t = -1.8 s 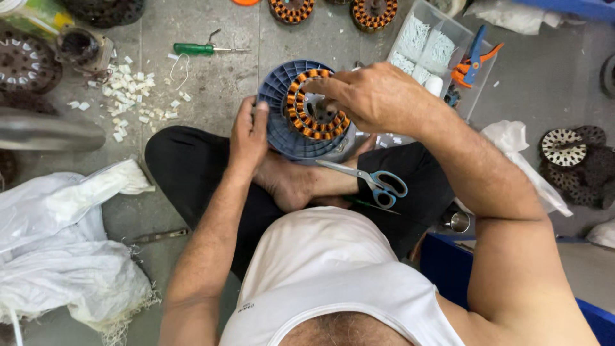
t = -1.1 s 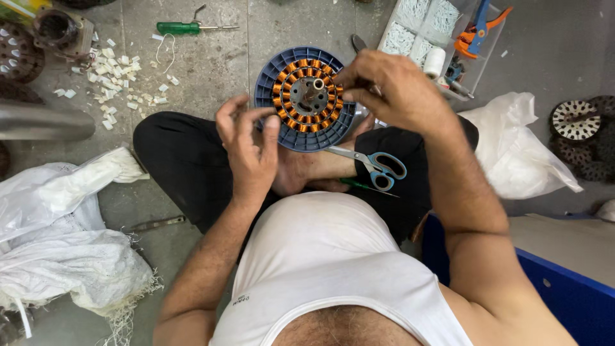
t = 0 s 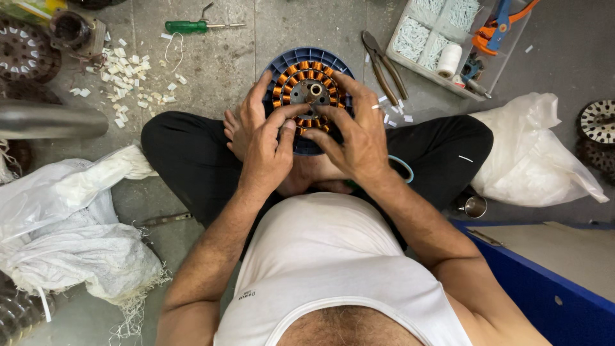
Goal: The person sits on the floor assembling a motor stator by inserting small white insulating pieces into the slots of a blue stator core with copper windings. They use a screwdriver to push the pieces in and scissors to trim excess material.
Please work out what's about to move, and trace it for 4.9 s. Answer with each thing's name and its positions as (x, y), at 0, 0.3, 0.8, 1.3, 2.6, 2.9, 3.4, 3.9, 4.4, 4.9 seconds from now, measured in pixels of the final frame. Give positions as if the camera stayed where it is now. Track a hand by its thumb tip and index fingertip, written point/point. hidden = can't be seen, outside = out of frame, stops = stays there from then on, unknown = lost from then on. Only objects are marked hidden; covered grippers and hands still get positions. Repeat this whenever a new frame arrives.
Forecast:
green-handled screwdriver: (347, 218) (347, 218) (347, 218) (347, 218) (395, 108) (379, 103) (366, 110) (356, 110) (341, 109) (353, 108)
left hand: (296, 124)/(305, 113) (291, 122)/(297, 103) (313, 129)/(306, 111) (320, 110)/(316, 102) stops
right hand: (307, 138)/(322, 111) (308, 123)/(322, 110) (316, 109)/(326, 108) (358, 154)/(364, 143) (353, 118)/(366, 97) (348, 112)/(362, 95) (339, 119)/(350, 103) (335, 121)/(344, 98) (329, 122)/(333, 105) (332, 118)/(345, 100)

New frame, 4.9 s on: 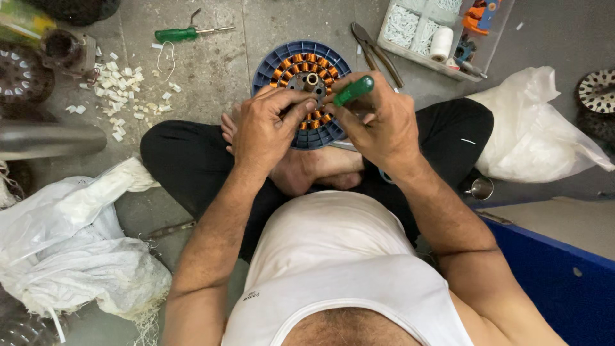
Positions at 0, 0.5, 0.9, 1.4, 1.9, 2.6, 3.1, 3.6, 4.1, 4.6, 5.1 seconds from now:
green-handled screwdriver: (344, 95) (341, 101) (341, 102) (325, 102) (319, 104) (315, 102) (363, 182) (367, 192) (377, 128) (346, 109) (336, 109)
left hand: (314, 105)/(311, 97) (316, 103)/(315, 95) (315, 105)/(313, 97) (309, 104)/(306, 97) (306, 104)/(304, 95) (303, 101)/(301, 94) (316, 104)/(313, 95) (264, 93)/(255, 86) (315, 113)/(311, 99) (314, 105)/(312, 93) (311, 104)/(311, 92)
right hand: (327, 109)/(339, 88) (328, 111)/(341, 90) (327, 111)/(339, 91) (317, 115)/(321, 99) (315, 115)/(322, 99) (311, 114)/(322, 96) (380, 189)/(369, 172) (381, 191)/(379, 188) (364, 147)/(366, 127) (328, 118)/(339, 101) (321, 119)/(329, 101)

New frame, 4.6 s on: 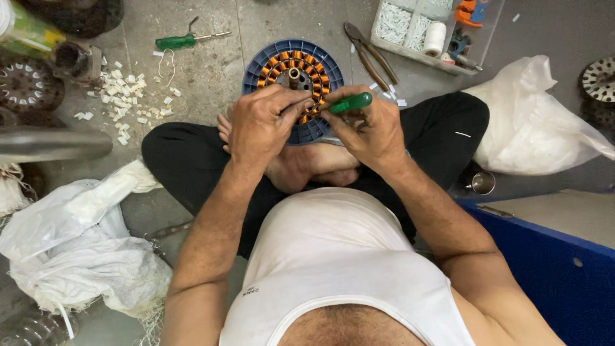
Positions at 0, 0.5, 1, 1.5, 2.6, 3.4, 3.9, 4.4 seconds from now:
green-handled screwdriver: (342, 106) (330, 106) (317, 113) (317, 104) (318, 107) (349, 100) stops
left hand: (310, 103)/(307, 91) (308, 102)/(307, 91) (307, 99)/(303, 89) (305, 103)/(301, 90) (308, 88)/(300, 67) (307, 110)/(307, 96) (307, 124)/(309, 102) (309, 102)/(317, 92)
right hand: (324, 116)/(335, 98) (318, 116)/(325, 98) (315, 120)/(317, 103) (312, 120)/(320, 108) (312, 117)/(318, 100) (335, 112)/(342, 89) (332, 113)/(341, 94) (330, 112)/(339, 94)

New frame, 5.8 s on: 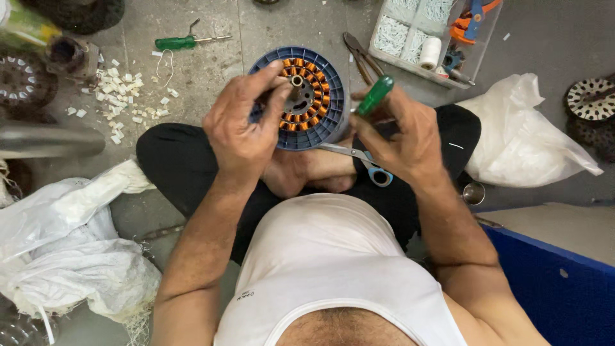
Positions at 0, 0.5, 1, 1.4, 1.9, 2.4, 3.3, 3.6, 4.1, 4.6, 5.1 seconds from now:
copper-wound stator with shaft: (296, 94) (280, 83) (283, 82) (293, 94) (293, 94) (293, 94) (293, 94) (293, 94) (289, 100) stops
green-handled screwdriver: (368, 102) (380, 205) (386, 218) stops
thin white insulating sleeve: (456, 146) (456, 146) (457, 137) (430, 130) (323, 114) (304, 109) (297, 117) (299, 118) hidden hidden hidden
left hand: (288, 88)/(277, 65) (289, 83)/(280, 68) (295, 75)/(291, 57) (277, 80)/(279, 60) (301, 126)/(289, 106) (296, 123)/(291, 115) (287, 138)/(287, 116) (304, 123)/(300, 104) (310, 108)/(304, 99) stops
right hand: (351, 124)/(357, 104) (387, 213)/(387, 200) (451, 142)/(459, 138) (429, 137)/(433, 127) (325, 121)/(322, 107) (313, 115)/(314, 104) (306, 112)/(312, 106) (306, 110)/(312, 101) (327, 93)/(326, 75) (322, 100)/(322, 78) (322, 100)/(321, 78)

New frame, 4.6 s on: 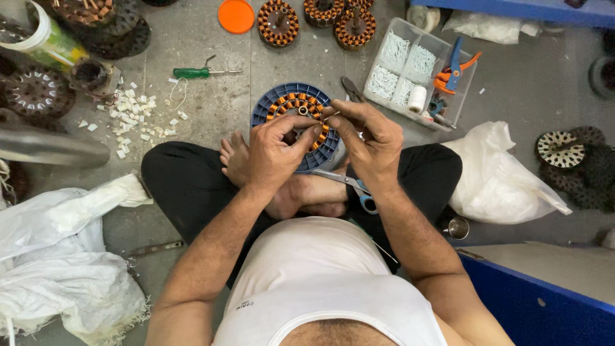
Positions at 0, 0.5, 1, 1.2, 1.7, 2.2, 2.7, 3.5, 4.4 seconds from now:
copper-wound stator with shaft: (297, 124) (298, 125) (299, 123) (301, 120) (304, 119) (306, 117) (305, 118) (309, 117) (309, 113)
left hand: (319, 128)/(316, 121) (319, 129)/(316, 120) (321, 132)/(317, 121) (319, 136)/(314, 125) (319, 136)/(314, 128) (318, 132)/(315, 115) (317, 125)/(316, 117) (319, 121)/(317, 114) (248, 128)/(241, 121)
right hand: (332, 122)/(334, 104) (331, 122)/(333, 104) (327, 122)/(329, 105) (328, 122)/(335, 97) (324, 127)/(344, 86) (322, 132)/(340, 82) (313, 139)/(328, 87) (318, 136)/(341, 84) (423, 60)/(428, 48)

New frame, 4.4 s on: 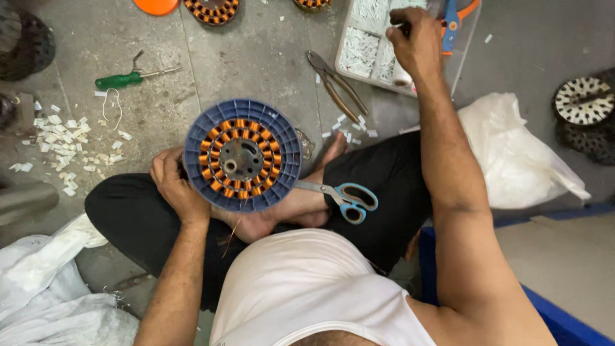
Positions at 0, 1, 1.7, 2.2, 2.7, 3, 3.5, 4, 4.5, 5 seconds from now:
thin white insulating sleeve: hidden outside (335, 128) (271, 156) (259, 159) (260, 158) (262, 151) stops
left hand: (195, 156)/(187, 148) (202, 152)/(196, 146) (190, 153)/(186, 148) (212, 190)/(208, 183) (259, 188)/(251, 180) (232, 173)/(226, 166) (226, 169)/(225, 155) (245, 169)/(242, 151) (245, 175)/(239, 165) (236, 166)/(232, 163)
right hand: (390, 30)/(394, 13) (395, 1)/outside (341, 124)/(337, 118) (273, 176)/(267, 162) (260, 179)/(255, 166) (255, 179)/(255, 168) (255, 174)/(257, 162) (253, 175)/(260, 163) (261, 168)/(265, 160) (263, 159)/(269, 154)

